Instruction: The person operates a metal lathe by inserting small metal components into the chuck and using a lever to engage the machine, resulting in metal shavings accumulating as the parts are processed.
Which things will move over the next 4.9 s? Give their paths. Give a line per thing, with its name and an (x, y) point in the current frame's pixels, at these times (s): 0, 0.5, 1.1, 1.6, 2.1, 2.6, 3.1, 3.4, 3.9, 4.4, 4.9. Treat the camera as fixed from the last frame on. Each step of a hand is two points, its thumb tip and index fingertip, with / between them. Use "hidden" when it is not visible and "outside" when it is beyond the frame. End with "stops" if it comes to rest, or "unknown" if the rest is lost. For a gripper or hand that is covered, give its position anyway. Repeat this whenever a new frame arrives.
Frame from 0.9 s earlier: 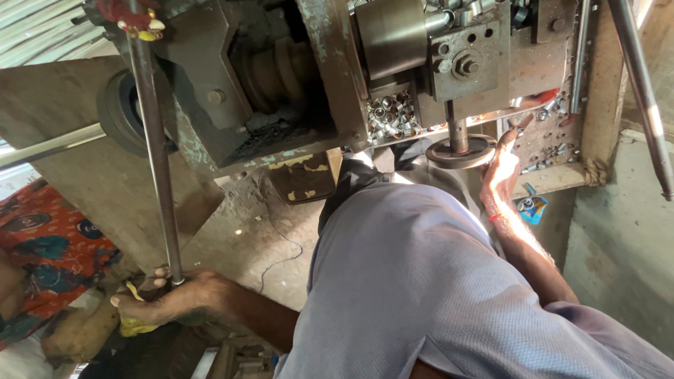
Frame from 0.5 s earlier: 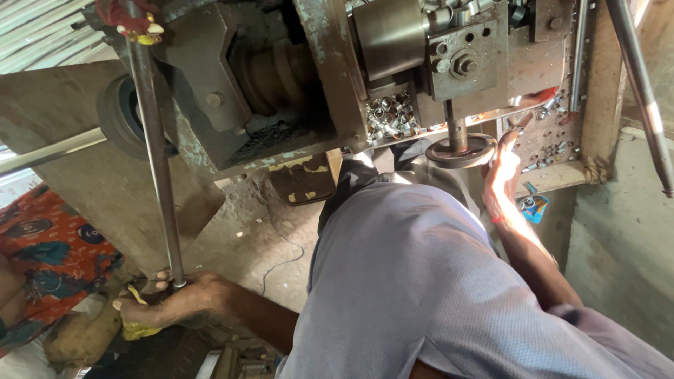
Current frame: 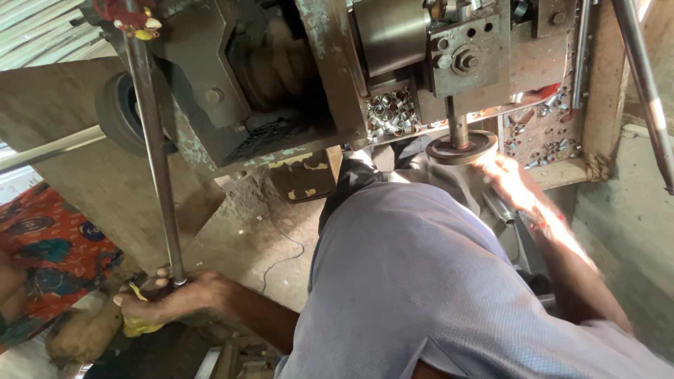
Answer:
left hand: (120, 302)/(124, 286) (128, 306)/(115, 293) (123, 305)/(128, 287) (121, 304)/(127, 288) (121, 304)/(136, 291) (149, 300)/(137, 295) (121, 303)/(125, 286) (123, 302)/(121, 288) (123, 303)/(125, 285) (125, 302)/(133, 291) (139, 308)/(137, 289)
right hand: (465, 161)/(458, 158) (438, 166)/(437, 153) (478, 150)/(470, 164) (519, 125)/(490, 157) (448, 151)/(447, 143) (451, 152)/(446, 143) (456, 153)/(451, 145) (492, 139)/(474, 165) (519, 125)/(491, 155) (438, 158)/(436, 153) (444, 155)/(438, 149)

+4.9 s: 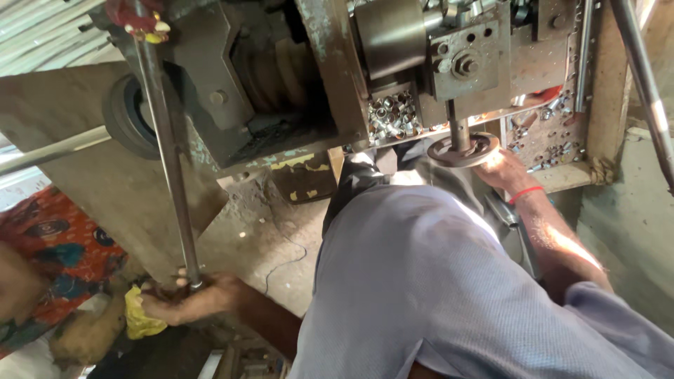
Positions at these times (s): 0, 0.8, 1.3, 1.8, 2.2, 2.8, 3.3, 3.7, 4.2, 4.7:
left hand: (143, 306)/(141, 287) (123, 299)/(131, 286) (126, 301)/(132, 284) (127, 300)/(134, 289) (139, 304)/(151, 292) (125, 299)/(132, 286) (127, 302)/(136, 282) (131, 303)/(129, 283) (136, 303)/(134, 287) (128, 298)/(126, 287)
right hand: (445, 157)/(439, 151) (482, 142)/(472, 167) (516, 129)/(491, 163) (463, 153)/(456, 150) (444, 157)/(436, 144) (443, 163)/(442, 160) (518, 125)/(490, 156) (462, 150)/(463, 157) (443, 175)/(436, 173) (454, 162)/(444, 165)

